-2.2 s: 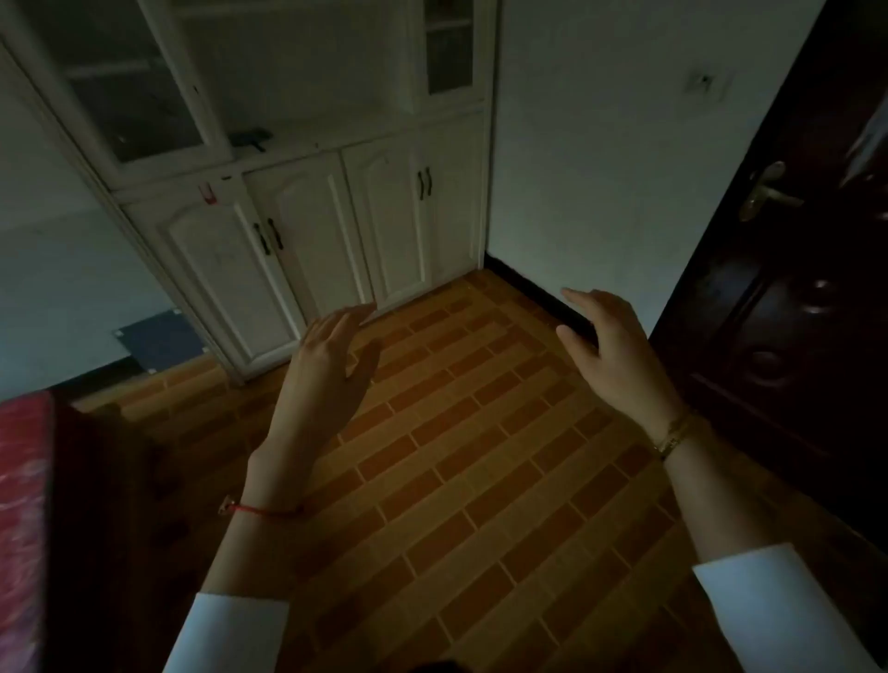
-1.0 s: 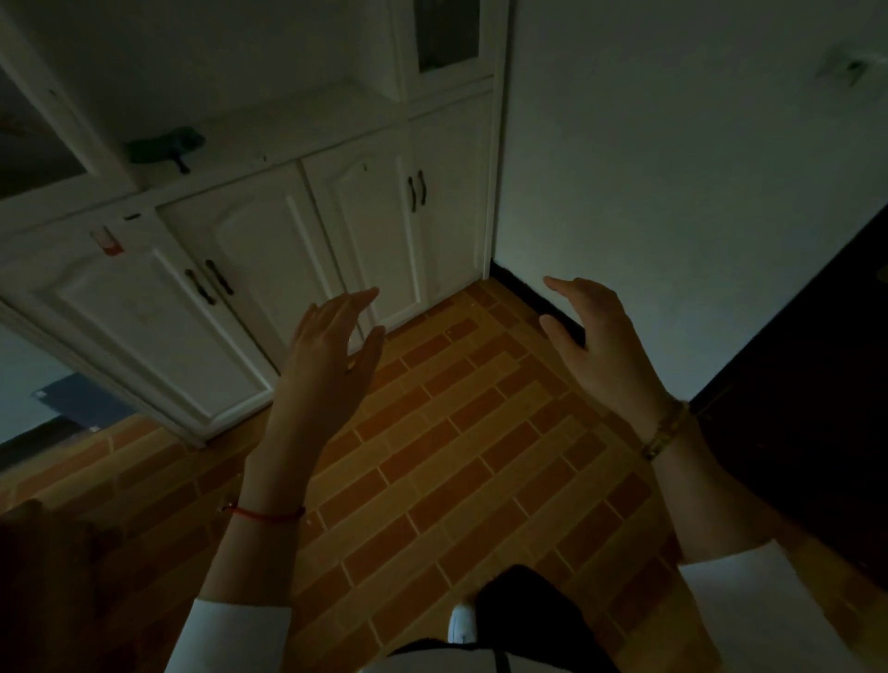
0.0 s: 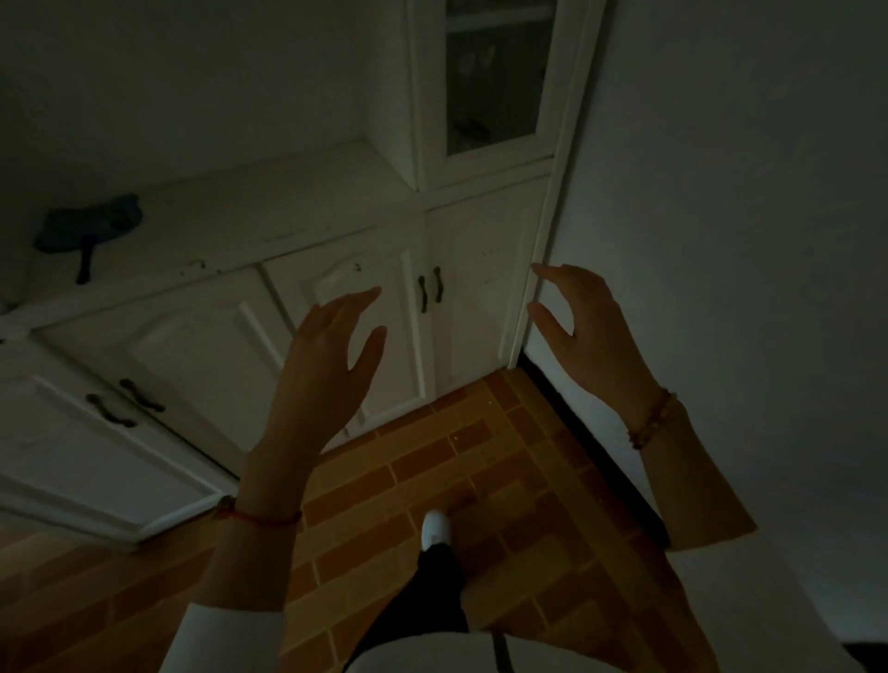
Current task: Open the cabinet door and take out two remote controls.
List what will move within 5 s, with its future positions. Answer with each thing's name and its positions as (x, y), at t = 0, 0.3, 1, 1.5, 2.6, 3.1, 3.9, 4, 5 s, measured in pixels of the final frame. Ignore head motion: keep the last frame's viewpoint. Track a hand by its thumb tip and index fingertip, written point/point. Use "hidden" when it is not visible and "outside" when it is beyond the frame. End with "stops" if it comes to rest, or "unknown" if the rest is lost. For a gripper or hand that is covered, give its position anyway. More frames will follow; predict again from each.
white cabinet door with glass panel: (494, 80) (494, 80) (494, 80) (494, 80) outside outside outside outside outside
left hand: (380, 331)/(375, 290) (382, 231)/(377, 202) (388, 22)/outside outside outside outside outside outside outside
right hand: (533, 304)/(536, 265) (492, 219)/(495, 190) outside outside outside outside outside outside outside

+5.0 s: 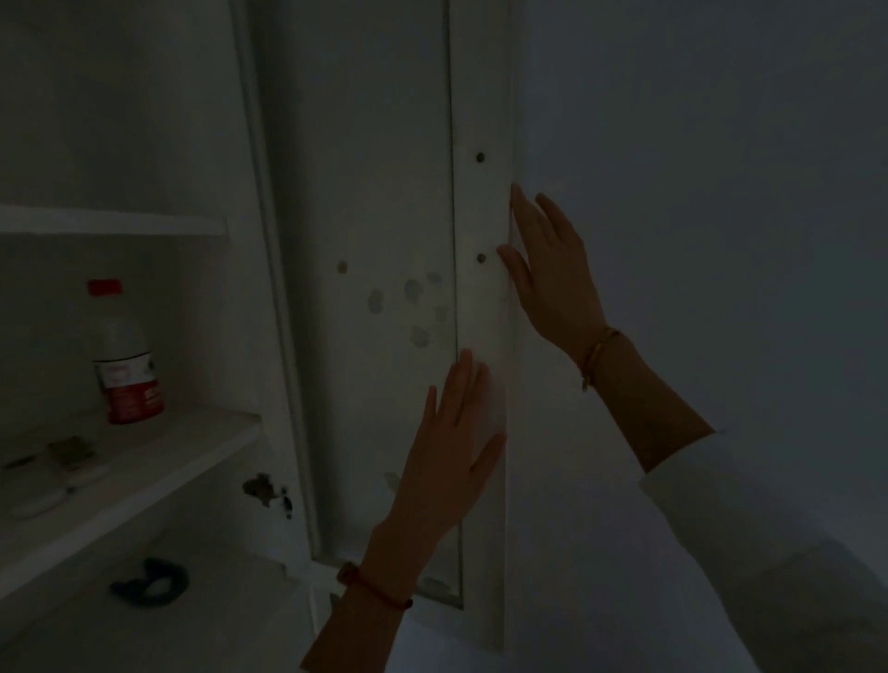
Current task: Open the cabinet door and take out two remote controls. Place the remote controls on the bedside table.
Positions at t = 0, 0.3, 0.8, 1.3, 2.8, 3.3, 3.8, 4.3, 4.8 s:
white cabinet door with glass panel: (382, 284) (391, 285) (422, 300) (422, 300) (422, 300) (422, 300) (422, 300) hidden hidden
white remote with display screen: (31, 484) (31, 484) (31, 484) (31, 484) (53, 523) outside outside hidden hidden
white remote with colored buttons: (76, 461) (76, 461) (76, 461) (76, 461) (117, 469) outside outside hidden hidden
left hand: (500, 428)/(480, 365) (501, 424)/(483, 364) (298, 446)/(259, 405) (25, 505)/outside (43, 535)/(30, 537) outside outside unknown
right hand: (504, 242)/(519, 192) (504, 239)/(521, 184) (343, 314)/(337, 274) (116, 425)/(132, 434) (117, 495)/(108, 494) outside outside unknown

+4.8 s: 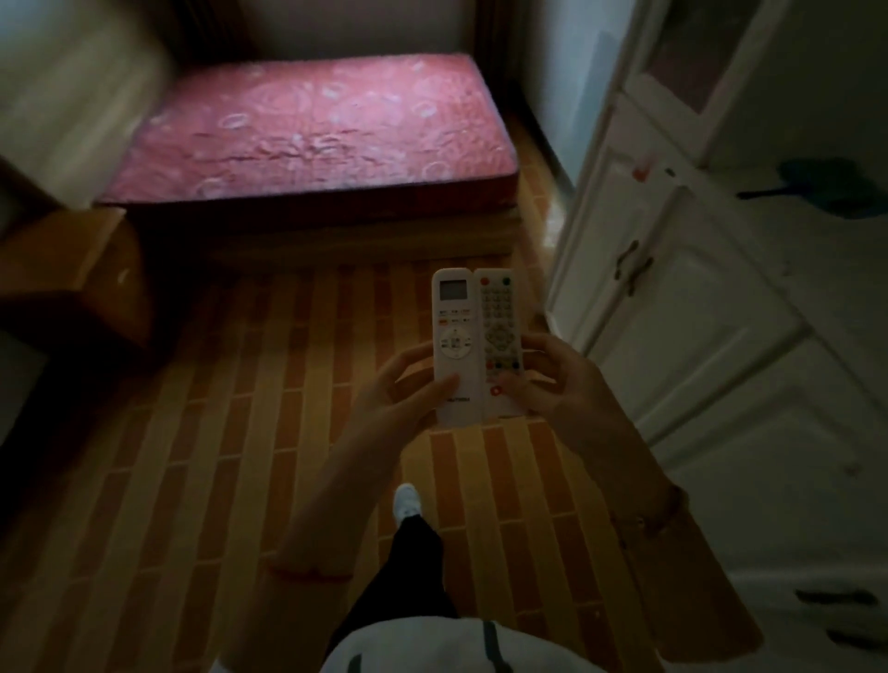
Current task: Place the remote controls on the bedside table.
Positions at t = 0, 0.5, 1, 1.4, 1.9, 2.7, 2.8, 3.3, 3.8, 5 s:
white remote with display screen: (455, 346) (220, 209) (111, 150) (42, 76) outside outside outside outside (13, 251) outside
white remote with colored buttons: (498, 340) (250, 193) (129, 130) (60, 57) outside outside outside outside (24, 248) outside
left hand: (454, 384)/(449, 346) (228, 234)/(222, 218) (125, 171)/(111, 163) (61, 92)/(46, 89) outside outside outside (5, 236)/outside (29, 252)/(20, 262) outside
right hand: (496, 372)/(503, 340) (264, 223)/(267, 204) (146, 156)/(145, 145) (80, 82)/(73, 76) (7, 82)/(1, 81) outside outside (16, 232)/(13, 231) (41, 250)/(37, 247) outside

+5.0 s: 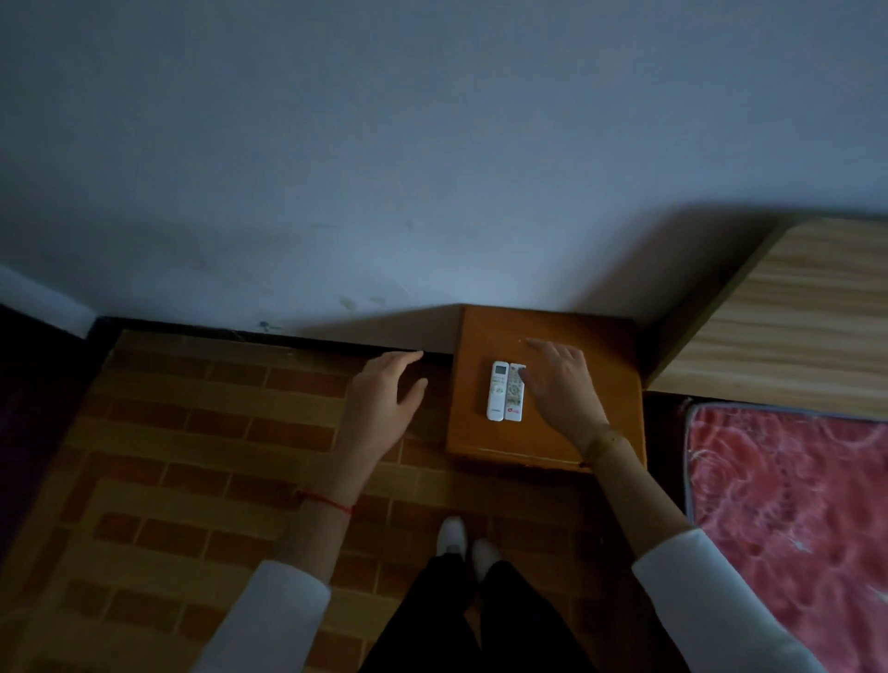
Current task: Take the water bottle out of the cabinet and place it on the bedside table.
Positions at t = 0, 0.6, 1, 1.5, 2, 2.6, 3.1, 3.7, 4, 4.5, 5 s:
left hand: (424, 379)/(419, 349) (238, 570)/(212, 523) outside unknown
right hand: (522, 367)/(532, 338) (361, 472)/(354, 426) outside/(6, 662) outside outside unknown

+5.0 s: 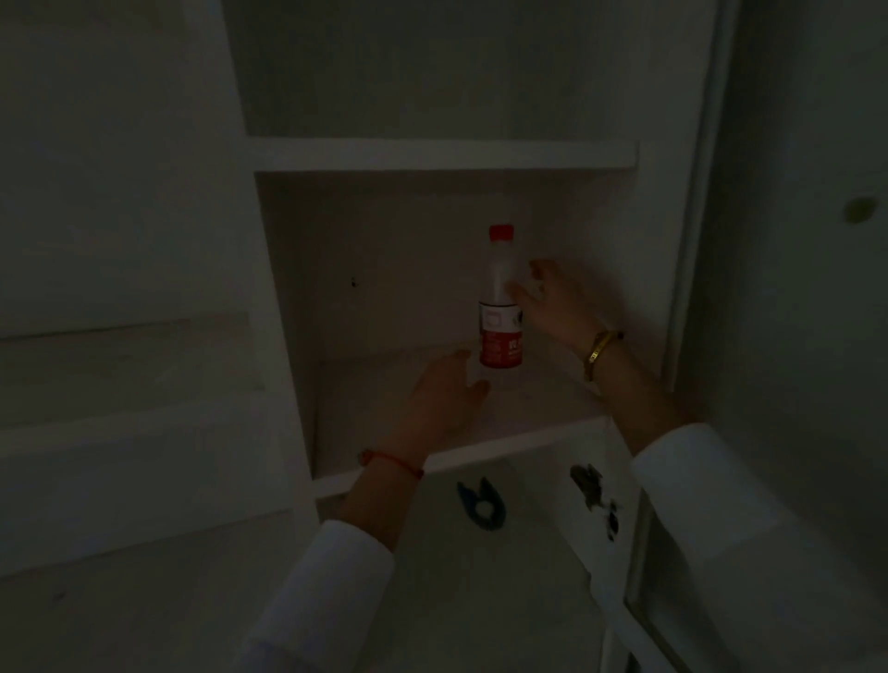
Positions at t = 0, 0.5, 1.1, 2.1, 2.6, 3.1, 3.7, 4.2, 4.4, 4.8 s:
water bottle with red cap and label: (501, 303) (500, 302) (464, 315) outside hidden hidden hidden hidden hidden hidden
left hand: (492, 380)/(465, 350) (496, 374)/(480, 346) (446, 419)/(433, 392) outside unknown
right hand: (506, 284)/(530, 268) (494, 289)/(513, 289) (470, 298)/(483, 287) outside unknown

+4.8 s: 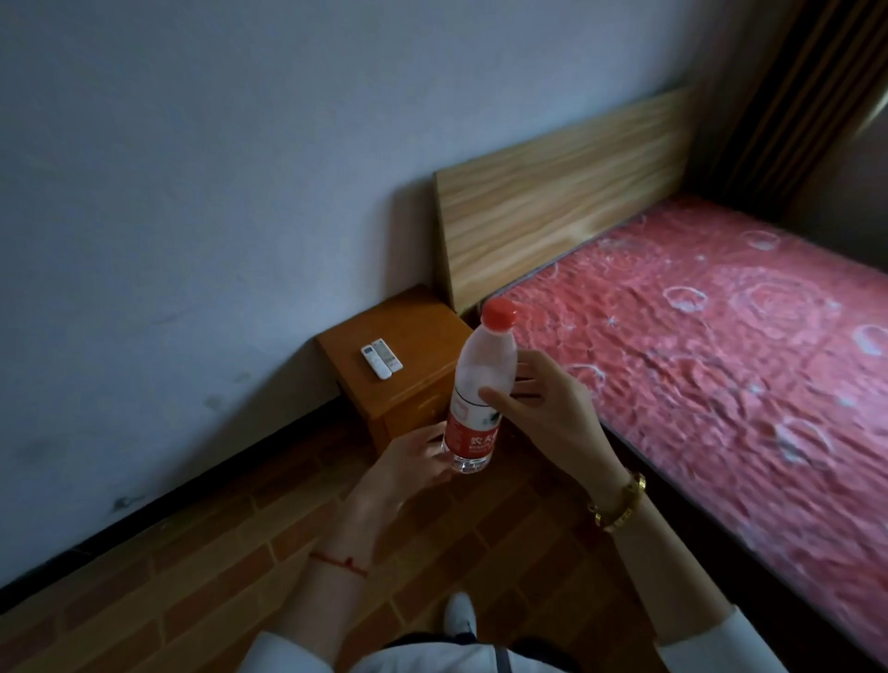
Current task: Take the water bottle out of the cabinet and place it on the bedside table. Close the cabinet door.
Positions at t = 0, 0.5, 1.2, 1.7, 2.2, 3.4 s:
water bottle with red cap and label: (481, 387) (443, 276) (405, 267) (401, 309) stops
left hand: (461, 462)/(452, 426) (436, 320)/(427, 315) (407, 287)/(402, 292) (405, 335)/(397, 332) (394, 334)/(385, 327) (364, 270)/(346, 253)
right hand: (483, 391)/(501, 354) (440, 263)/(455, 244) (400, 262)/(411, 249) (397, 309)/(406, 295) (408, 313)/(417, 297) (417, 241)/(409, 228)

